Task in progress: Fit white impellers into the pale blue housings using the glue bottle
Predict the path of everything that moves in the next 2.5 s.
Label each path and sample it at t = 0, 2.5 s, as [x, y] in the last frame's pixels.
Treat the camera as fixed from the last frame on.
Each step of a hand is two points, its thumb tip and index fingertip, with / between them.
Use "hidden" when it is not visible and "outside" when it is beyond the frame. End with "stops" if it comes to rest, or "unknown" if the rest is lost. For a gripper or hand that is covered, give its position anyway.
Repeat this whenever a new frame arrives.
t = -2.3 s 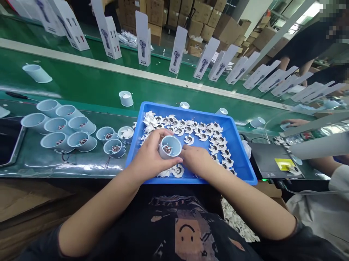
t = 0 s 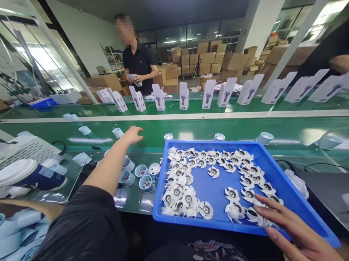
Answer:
left hand: [148, 142]/[148, 137] [154, 177]/[155, 169]

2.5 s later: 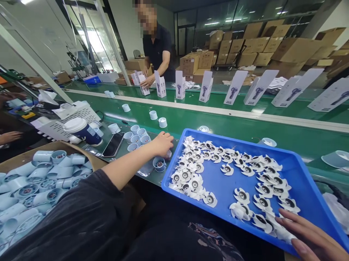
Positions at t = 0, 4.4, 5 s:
pale blue housing: hidden [334, 250] [270, 216]
left hand: [167, 156]/[169, 151] outside/[302, 229] [257, 237]/[262, 191]

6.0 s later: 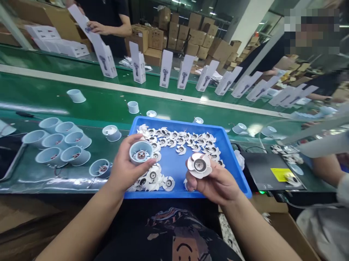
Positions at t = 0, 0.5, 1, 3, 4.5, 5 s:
white glue bottle with green cap: [316, 144] [316, 144] [316, 144] outside [319, 176] [304, 150]
pale blue housing: [141, 152] [169, 174] [185, 185] [137, 110] stops
pale blue housing: [133, 107] [133, 107] [133, 107] hidden [156, 157] [153, 160]
white impeller: [199, 165] [202, 169] [192, 181] hidden hidden hidden
left hand: [155, 158]/[142, 137] [181, 185]/[176, 161] [191, 185]/[193, 171] unknown
right hand: [200, 166]/[187, 163] [208, 170]/[200, 171] [184, 182]/[182, 182] outside/[337, 142] outside/[308, 144] [190, 184]/[191, 187]

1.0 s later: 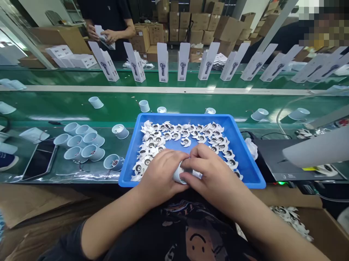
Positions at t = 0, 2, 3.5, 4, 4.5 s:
white glue bottle with green cap: [322, 149] outside [339, 155] [320, 127] hidden
pale blue housing: [182, 173] [136, 106] stops
pale blue housing: [144, 106] hidden [151, 148] [149, 151] [146, 153]
right hand: [183, 171]/[180, 171] outside outside/[330, 120] [196, 174]/[196, 177] [201, 162]/[197, 163]

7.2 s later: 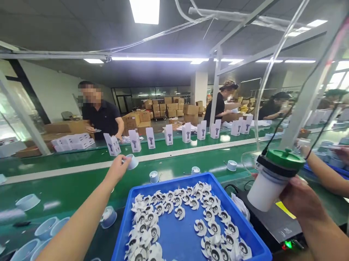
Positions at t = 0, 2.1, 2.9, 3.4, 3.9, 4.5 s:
white glue bottle with green cap: [274, 180] hidden [242, 191] stops
pale blue housing: [131, 162] [204, 256] [150, 231] [143, 234] [140, 233] [149, 247]
white impeller: hidden hidden [199, 224] [182, 212] [183, 232] [162, 239]
left hand: [131, 158]/[127, 162] outside/[210, 240] [156, 237]/[147, 213] [152, 239]/[149, 215] [153, 238]/[152, 216] [163, 256]/[160, 227]

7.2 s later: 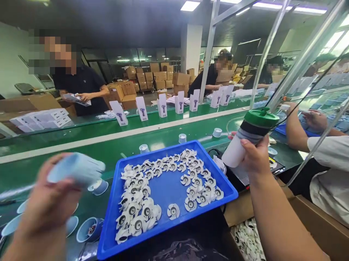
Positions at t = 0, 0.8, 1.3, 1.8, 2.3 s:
white glue bottle with green cap: [246, 138] [230, 142] [228, 155] [226, 168] [226, 168]
pale blue housing: hidden [181, 214] [161, 205] [113, 193] [106, 199]
white impeller: hidden hidden [184, 182] [184, 182] [168, 190]
right hand: [238, 138]/[247, 127] [245, 123]/[195, 119] unknown

